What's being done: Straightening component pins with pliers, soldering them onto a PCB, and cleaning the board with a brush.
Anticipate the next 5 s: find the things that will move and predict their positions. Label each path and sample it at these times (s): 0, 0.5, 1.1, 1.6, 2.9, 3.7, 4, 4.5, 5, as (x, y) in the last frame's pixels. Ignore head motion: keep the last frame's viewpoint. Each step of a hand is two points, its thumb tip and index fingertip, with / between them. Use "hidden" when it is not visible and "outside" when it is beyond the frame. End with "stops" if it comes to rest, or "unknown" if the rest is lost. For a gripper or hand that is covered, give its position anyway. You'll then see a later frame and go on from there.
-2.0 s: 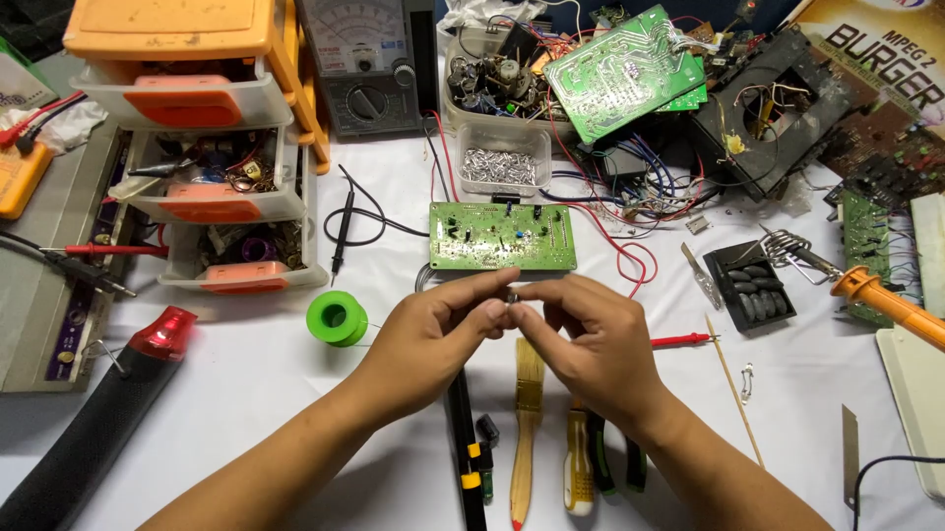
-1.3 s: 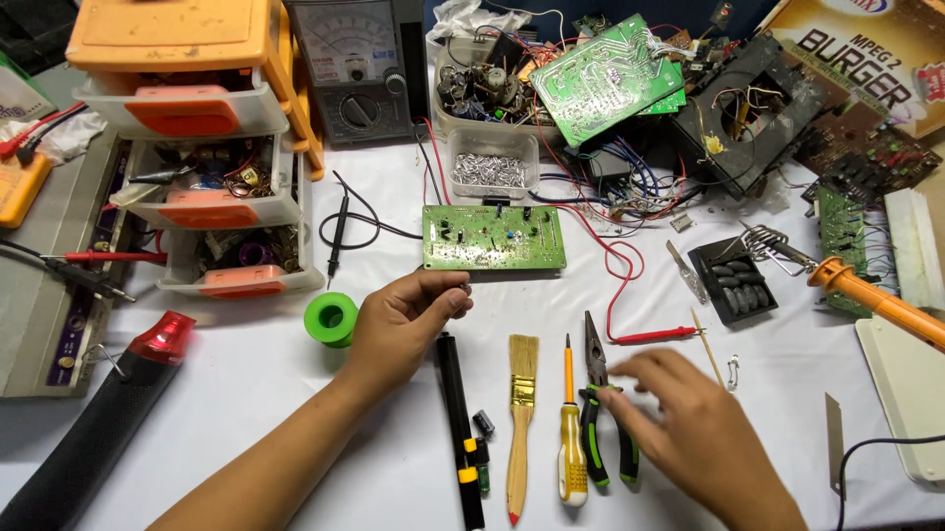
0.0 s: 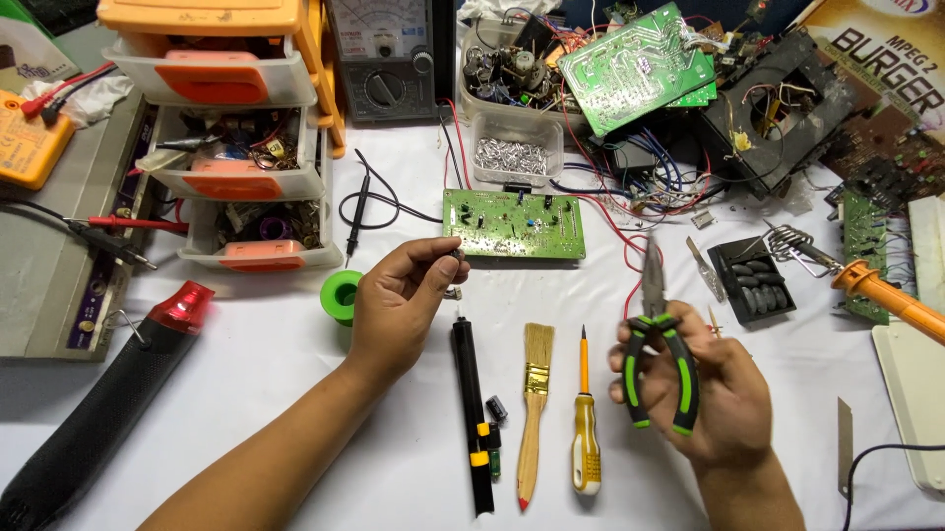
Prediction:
green and black needle-nose pliers: (656, 324) (597, 224) (639, 216) (621, 222) (578, 230) (585, 243) (587, 248) (583, 238) (587, 229)
small black electronic component with pins: (459, 255) (452, 250) (529, 217) (504, 238) (488, 266) (495, 276) (499, 284) (495, 281) (491, 278)
left hand: (451, 263)/(457, 245) (443, 262)/(447, 244) (516, 223)/(519, 201) (494, 242)/(505, 222) (482, 276)/(488, 254) (490, 285)/(493, 269) (492, 291)/(498, 276) (489, 289)/(495, 274) (482, 289)/(487, 272)
right hand: (695, 349)/(667, 327) (586, 263)/(589, 207) (616, 245)/(614, 216) (611, 256)/(595, 235) (574, 271)/(563, 258) (583, 267)/(578, 262) (606, 266)/(586, 272) (586, 260)/(568, 251) (584, 267)/(572, 252)

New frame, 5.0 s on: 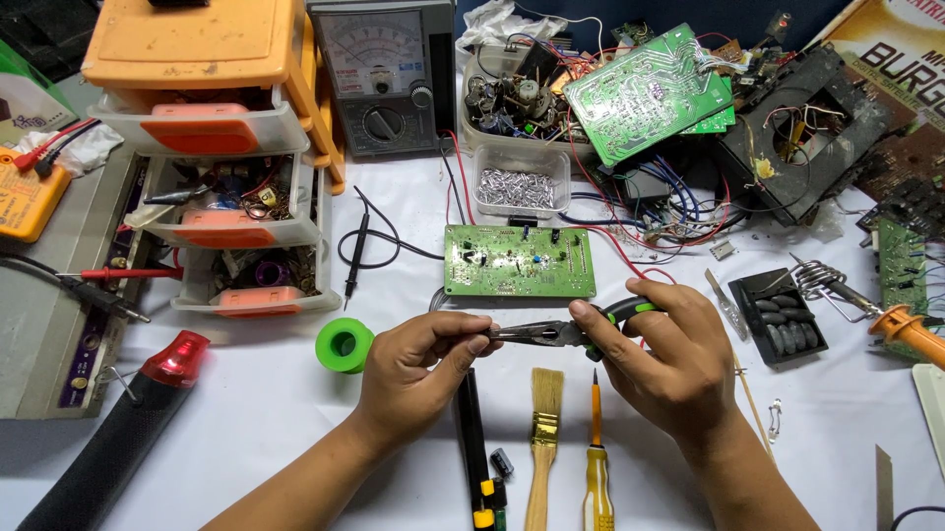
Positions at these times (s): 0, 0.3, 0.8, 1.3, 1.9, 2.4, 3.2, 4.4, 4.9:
green and black needle-nose pliers: (583, 333) (584, 335) (586, 336) (585, 335) (601, 346) (595, 336) (594, 323) (593, 332) (600, 343)
small black electronic component with pins: (490, 332) (490, 336) (489, 335) (487, 334) (503, 350) (492, 336) (474, 320) (485, 327) (496, 342)
left hand: (481, 344)/(485, 325) (483, 347)/(487, 329) (481, 347)/(487, 332) (478, 344)/(487, 327) (494, 364)/(499, 345) (482, 345)/(490, 329) (464, 325)/(473, 310) (475, 335)/(485, 322) (487, 348)/(495, 336)
right hand: (590, 319)/(577, 306) (593, 317)/(577, 310) (593, 314)/(576, 311) (588, 318)/(577, 308) (598, 310)/(611, 321) (636, 325)/(597, 291) (600, 315)/(588, 297) (607, 319)/(599, 294) (593, 311)/(612, 318)

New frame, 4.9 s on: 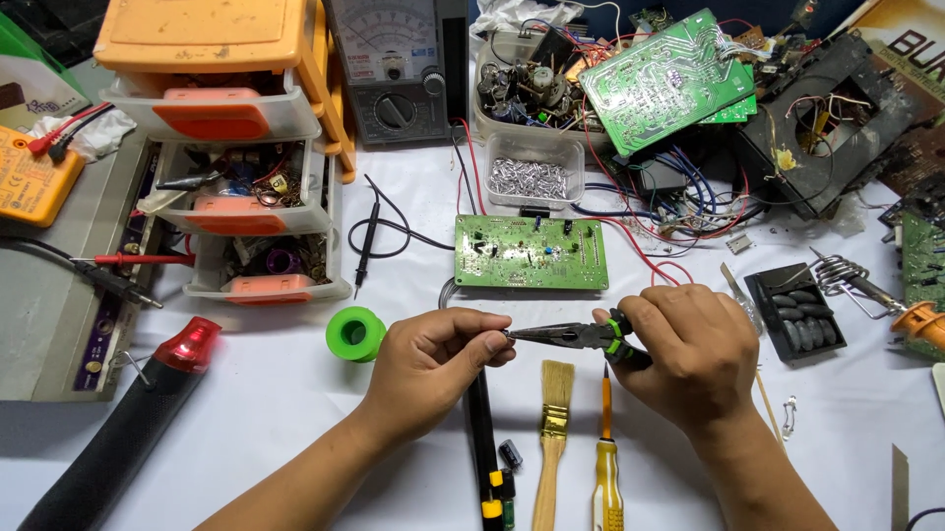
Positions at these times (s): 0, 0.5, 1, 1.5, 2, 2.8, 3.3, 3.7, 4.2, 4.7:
left hand: (498, 339)/(506, 328) (491, 336)/(501, 320) (495, 337)/(503, 323) (497, 341)/(504, 326) (495, 337)/(504, 318) (486, 332)/(493, 314) (496, 336)/(501, 322) (497, 342)/(503, 326) (499, 348)/(502, 333) (502, 350)/(501, 336)
right hand: (607, 304)/(626, 311) (628, 305)/(624, 301) (615, 302)/(628, 302) (616, 306)/(635, 317) (649, 317)/(619, 279) (643, 299)/(625, 275) (637, 300)/(623, 281) (633, 303)/(622, 285) stops

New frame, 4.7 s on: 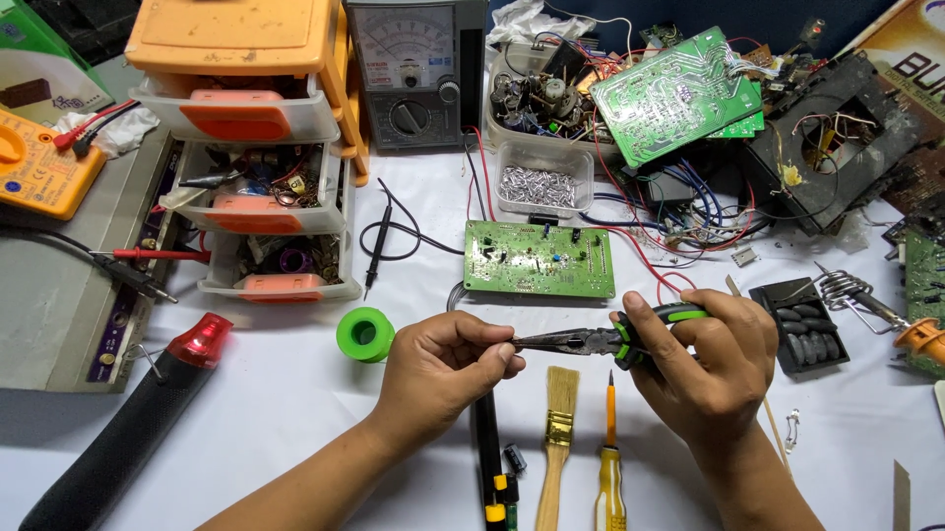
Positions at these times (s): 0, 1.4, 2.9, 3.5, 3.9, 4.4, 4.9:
small black electronic component with pins: (512, 342) (512, 342) (511, 342) (523, 357) (529, 361) (524, 352) (530, 362)
left hand: (510, 354)/(509, 340) (506, 356)/(510, 338) (504, 353)/(508, 338) (516, 367)/(518, 354) (524, 372)/(525, 362) (517, 363)/(521, 354) (525, 375)/(528, 360)
right hand: (641, 315)/(628, 298) (611, 314)/(626, 300) (627, 314)/(626, 302) (619, 313)/(645, 310) (632, 304)/(646, 326) (620, 314)/(633, 306) (620, 310)/(648, 336)

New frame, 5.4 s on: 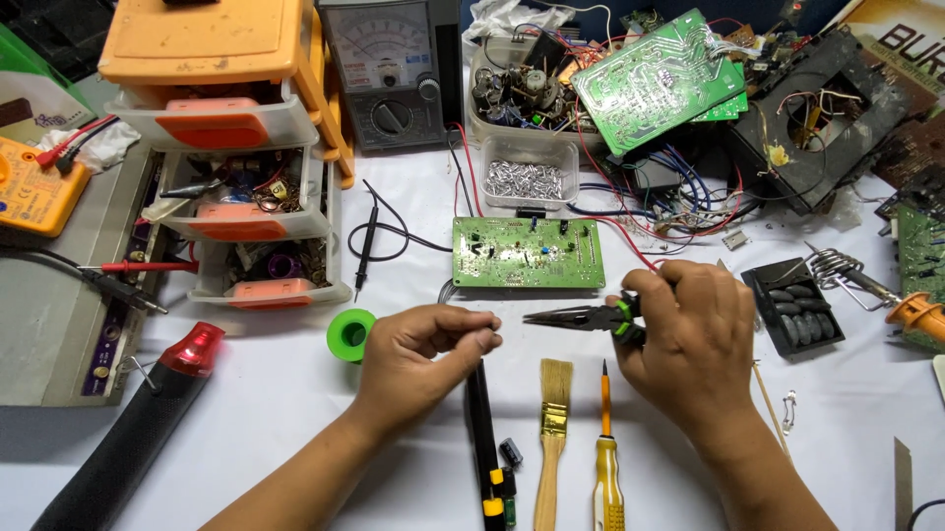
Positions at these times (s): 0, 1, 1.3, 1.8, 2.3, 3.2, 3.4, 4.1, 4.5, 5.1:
green and black needle-nose pliers: (620, 317) (576, 343) stops
small black electronic component with pins: (492, 327) (474, 296) (490, 312) (535, 352) (541, 360) (541, 360) (545, 363) (519, 344) (536, 363) (495, 328)
left hand: (491, 341)/(492, 324) (464, 302)/(473, 286) (488, 325)/(490, 305) (524, 363)/(535, 348) (528, 375)/(536, 362) (529, 376)/(534, 362) (531, 382)/(541, 366) (508, 355)/(517, 349) (526, 374)/(539, 356) (496, 342)/(498, 329)
right hand: (622, 301)/(634, 283) (553, 354)/(586, 327) (557, 357)/(580, 324) (540, 358)/(541, 347) (548, 354)/(556, 359) (549, 359)/(554, 359) (553, 357)/(559, 365) (557, 345)/(559, 342) (543, 359)/(545, 366) (553, 355)/(569, 371)

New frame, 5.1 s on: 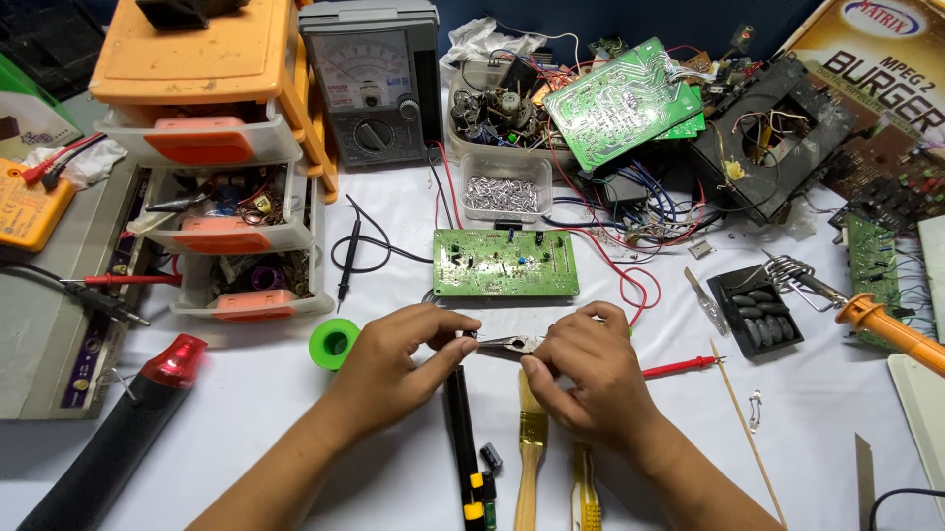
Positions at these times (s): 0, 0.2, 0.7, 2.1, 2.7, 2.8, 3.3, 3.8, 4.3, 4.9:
small black electronic component with pins: (472, 333) (471, 346) (419, 299) (411, 294) (468, 209) (480, 198) (470, 202) (473, 209) stops
orange soldering iron: (870, 314) (870, 314) (870, 314) outside (791, 199) (778, 180) (702, 218) (677, 256) (656, 270) (647, 272)
left hand: (473, 347)/(475, 334) (471, 356)/(472, 340) (412, 310)/(420, 293) (403, 303)/(416, 290) (461, 219)/(471, 212) (470, 206)/(482, 196) (463, 208)/(475, 200) (462, 211)/(476, 201) stops
right hand: (527, 357)/(543, 373) (521, 361)/(511, 349) (759, 364)/(757, 412) outside (809, 201)/(807, 185) (802, 178)/(793, 168) (721, 217)/(712, 212) (697, 254)/(686, 246) (676, 267)/(665, 257) (668, 271)/(657, 261)

